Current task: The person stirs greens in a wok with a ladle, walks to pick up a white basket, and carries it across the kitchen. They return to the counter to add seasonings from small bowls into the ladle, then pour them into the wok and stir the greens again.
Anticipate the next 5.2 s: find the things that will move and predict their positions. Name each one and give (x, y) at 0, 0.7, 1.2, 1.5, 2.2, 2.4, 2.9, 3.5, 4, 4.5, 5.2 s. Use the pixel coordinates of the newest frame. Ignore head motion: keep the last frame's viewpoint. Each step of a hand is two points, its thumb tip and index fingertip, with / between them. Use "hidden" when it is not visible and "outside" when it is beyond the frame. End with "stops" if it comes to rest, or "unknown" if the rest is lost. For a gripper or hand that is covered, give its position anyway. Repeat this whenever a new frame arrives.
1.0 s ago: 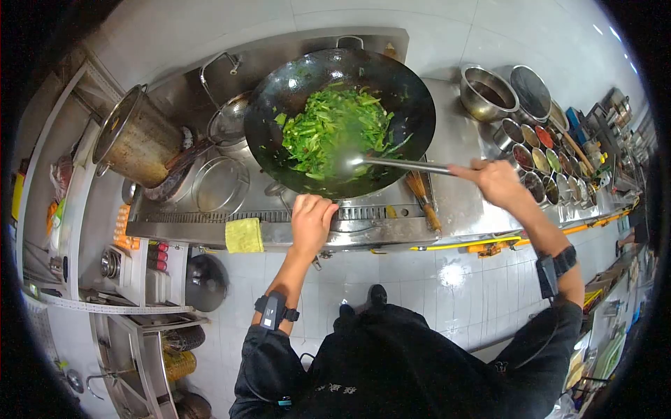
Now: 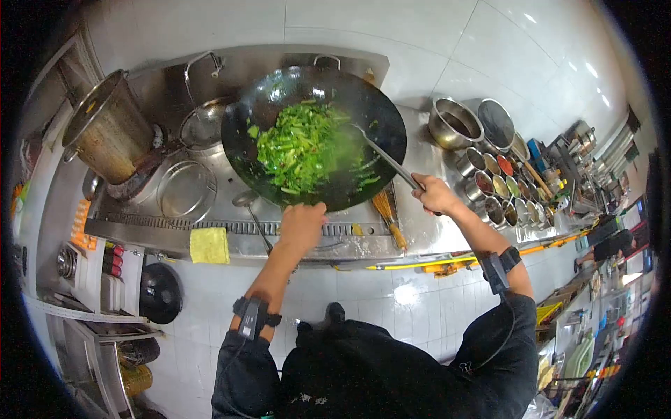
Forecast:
large black wok: (313, 138) (310, 143) (314, 128) (308, 138) (298, 134) (298, 134) (310, 131) (314, 129) (307, 138) stops
long steel ladle: (383, 155) (359, 125) (344, 169) (354, 136) (339, 188) (307, 180) (324, 125) (331, 166) (334, 143) (324, 161) (356, 178)
chopped leafy greens: (306, 147) (303, 155) (297, 149) (297, 149) (301, 153) (296, 151) (298, 152) (304, 146) (295, 155) (298, 147) (302, 149)
left hand: (325, 220)/(317, 218) (309, 218)/(301, 218) (310, 216)/(307, 215) (313, 219)/(308, 217) (204, 231)/(208, 230) (261, 211)/(260, 203) (310, 226)/(307, 228) (298, 215)/(294, 217) (310, 219)/(304, 221) stops
right hand: (416, 192)/(414, 187) (403, 162)/(407, 159) (356, 178)/(365, 179) (386, 173)/(389, 173) (339, 213)/(341, 215) (316, 190)/(320, 192) (372, 173)/(377, 167) (341, 176)/(350, 178) (384, 192)/(380, 175) (364, 188)/(363, 179) (398, 214)/(389, 199)

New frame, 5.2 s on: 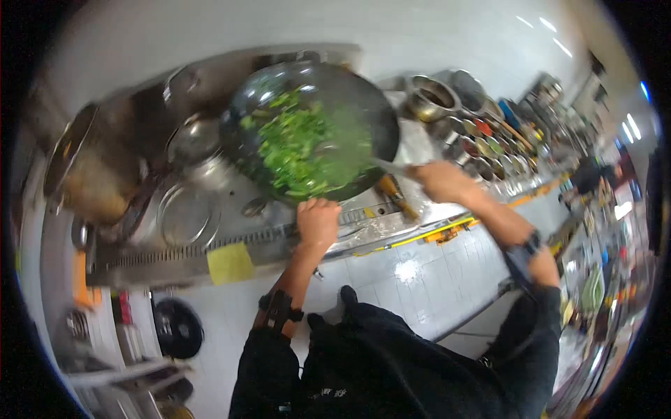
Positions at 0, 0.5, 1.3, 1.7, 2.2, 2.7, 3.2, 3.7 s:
large black wok: (310, 132) (317, 127) (322, 123) stops
long steel ladle: (375, 162) (378, 170) (393, 174) (393, 174) hidden hidden hidden hidden
steel bowl of white slurry with spoon: hidden (506, 167) (506, 167) (506, 167) (506, 167) (508, 167) (520, 200) (524, 340)
chopped leafy greens: (304, 147) (310, 144) (313, 133) stops
left hand: (337, 211)/(333, 213) (344, 207)/(341, 195) (499, 209)/(501, 204) (505, 198)/(506, 195) (517, 189)/(516, 189) (508, 178)/(505, 179) (519, 212)/(518, 213) (522, 330)/(520, 333)
right hand: (423, 186)/(410, 175) (404, 187)/(404, 183) (496, 252)/(493, 252) (503, 215)/(501, 214) (527, 198)/(525, 198) (528, 183)/(526, 184) (521, 204)/(519, 205) (498, 252)/(496, 252)

